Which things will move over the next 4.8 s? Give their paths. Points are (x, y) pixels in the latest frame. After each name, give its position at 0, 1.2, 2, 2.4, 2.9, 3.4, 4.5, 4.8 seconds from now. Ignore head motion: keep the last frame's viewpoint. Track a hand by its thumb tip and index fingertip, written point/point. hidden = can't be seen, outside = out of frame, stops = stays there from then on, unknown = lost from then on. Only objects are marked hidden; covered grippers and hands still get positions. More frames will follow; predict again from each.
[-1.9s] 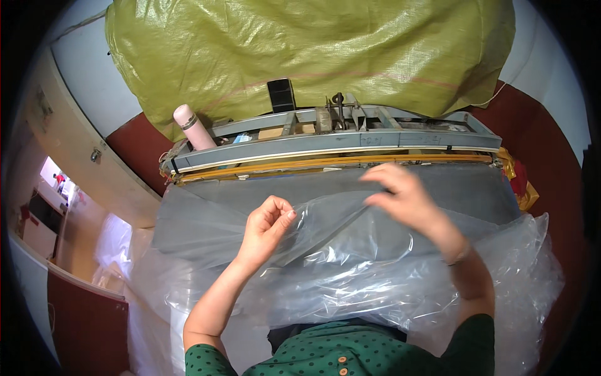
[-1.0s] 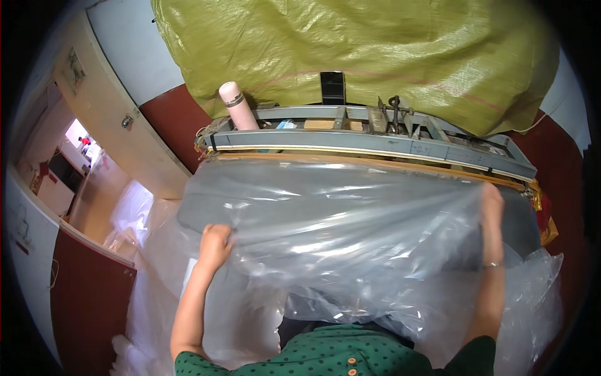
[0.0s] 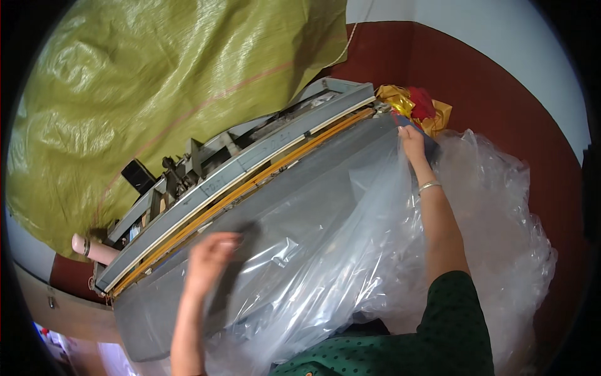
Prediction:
clear plastic sheet: (324, 263) (337, 257) (287, 307) (221, 325) (258, 304) (266, 302) (273, 295) (281, 283)
left hand: (231, 243)/(234, 238) (357, 247)/(350, 241) outside unknown
right hand: (399, 128)/(403, 133) (399, 126)/(401, 132) (399, 125)/(403, 128) (398, 124)/(402, 129) (415, 125)/(420, 122) (411, 125)/(417, 123) (425, 124)/(425, 128) (422, 117)/(422, 121)

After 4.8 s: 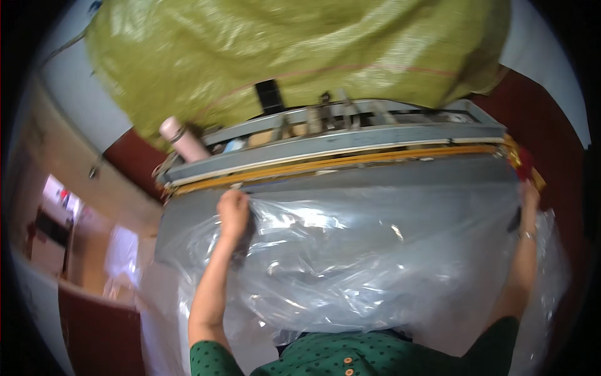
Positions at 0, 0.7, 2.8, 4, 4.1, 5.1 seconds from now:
clear plastic sheet: (357, 258) (358, 235) (313, 269) (349, 269) (350, 268) (341, 239)
left hand: (238, 199)/(237, 200) (207, 183)/(208, 189) (182, 250)/(179, 252) (251, 195)/(245, 191) (252, 194)/(246, 191) (201, 187)/(201, 190)
right hand: (520, 178)/(519, 182) (478, 148)/(479, 152) (470, 211)/(476, 215) (501, 245)/(505, 250) (502, 244)/(506, 250) (464, 150)/(465, 153)

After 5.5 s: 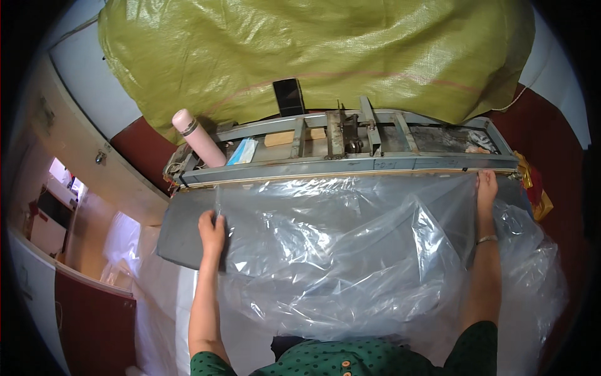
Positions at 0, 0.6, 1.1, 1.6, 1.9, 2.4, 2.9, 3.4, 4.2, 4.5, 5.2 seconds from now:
clear plastic sheet: (347, 254) (357, 272) (341, 301) (335, 282) (316, 268) (326, 265) (372, 271) (358, 251) (241, 286) (246, 286) (209, 335)
left hand: (218, 218)/(211, 212) (294, 250)/(294, 247) (339, 277)/(339, 273) (189, 279)/(191, 273) (169, 230)/(166, 228) (181, 220)/(171, 215) (408, 318)/(425, 263) (295, 334)/(305, 330) (186, 311)/(185, 310) (163, 333)/(161, 333) (225, 359)/(205, 333)
right hand: (481, 171)/(481, 173) (484, 307)/(486, 306) (319, 220)/(316, 209) (497, 164)/(488, 171) (511, 193)/(508, 196) (524, 212)/(525, 215) (519, 211)/(520, 213) (547, 201)/(551, 197) (465, 149)/(466, 142) (356, 167)/(356, 162) (223, 336)/(237, 339)

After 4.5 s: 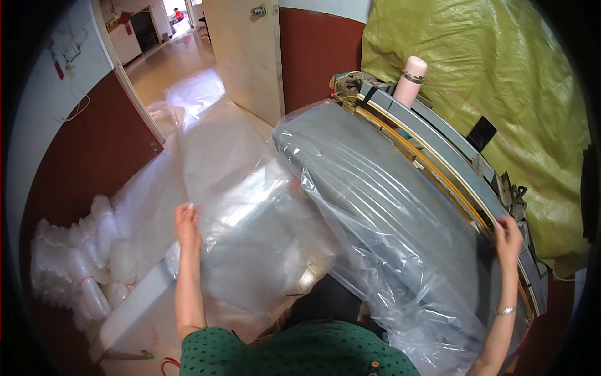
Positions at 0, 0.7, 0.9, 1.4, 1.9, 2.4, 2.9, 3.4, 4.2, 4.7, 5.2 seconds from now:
clear plastic sheet: (324, 230) (323, 269) (351, 264) (395, 175) (432, 300) (467, 322) (473, 321) (456, 321) (446, 325) (431, 286) (407, 278)
left hand: (192, 207)/(190, 205) (275, 294)/(279, 253) (250, 229)/(257, 224) (180, 227)/(174, 205) (407, 264)/(442, 243) (513, 298)/(529, 291) (521, 291)/(518, 285) (471, 275)/(469, 274) (388, 269)/(389, 265) (315, 99)/(311, 90) (326, 146)/(325, 132)
right hand: (500, 226)/(501, 222) (415, 291)/(413, 300) (525, 303)/(490, 274) (570, 226)/(575, 228) (450, 364)/(450, 359) (443, 368)/(443, 361) (516, 312)/(539, 300) (513, 309)/(510, 313) (511, 337)/(510, 339) (516, 340)/(514, 342) (514, 341)/(513, 344)

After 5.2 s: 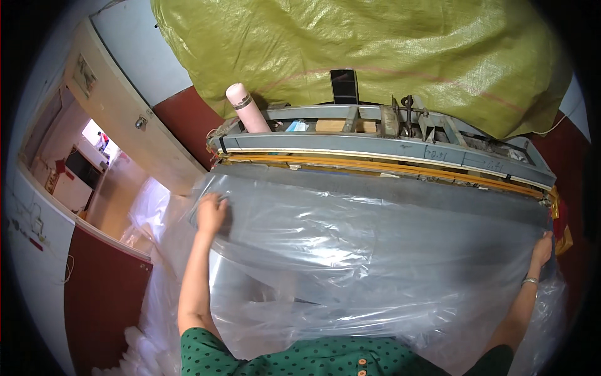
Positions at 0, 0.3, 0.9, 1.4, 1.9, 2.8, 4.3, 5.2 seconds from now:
clear plastic sheet: (352, 268) (373, 271) (389, 262) (390, 248) (374, 248) (373, 280) (382, 246) (401, 276)
left hand: (226, 204)/(221, 193) (296, 197)/(295, 183) (248, 174)/(250, 176) (255, 159)/(254, 162) (247, 173)/(244, 171) (240, 217)/(225, 202) (247, 159)/(246, 162) (202, 251)/(200, 250)
right hand: (546, 232)/(547, 234) (561, 235)/(558, 236) (531, 203)/(531, 204) (531, 194)/(533, 196) (516, 166)/(519, 163) (527, 237)/(531, 244) (522, 188)/(524, 192) (555, 264)/(562, 265)

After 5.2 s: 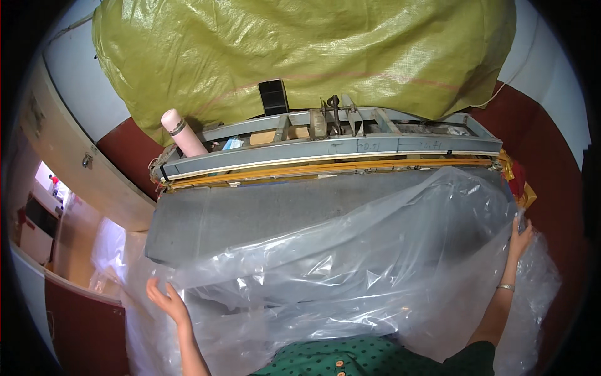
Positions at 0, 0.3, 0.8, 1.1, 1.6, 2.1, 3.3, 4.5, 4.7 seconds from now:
clear plastic sheet: (357, 268) (355, 270) (302, 250) (320, 262) (315, 272) (312, 268) (291, 269) (384, 274) (401, 271)
left hand: (163, 283)/(161, 282) (309, 332)/(311, 325) (122, 255)/(121, 250) (315, 208)/(300, 153) (299, 176)/(282, 181) (259, 300)/(272, 287) (148, 253)/(142, 244) (417, 320)/(422, 302) (423, 313)/(423, 293)
right hand: (519, 219)/(528, 218) (499, 194)/(499, 191) (377, 159)/(375, 161) (364, 167)/(367, 170) (314, 189)/(304, 170) (387, 170)/(387, 170) (505, 195)/(505, 200) (500, 194)/(502, 201) (500, 195)/(502, 201)

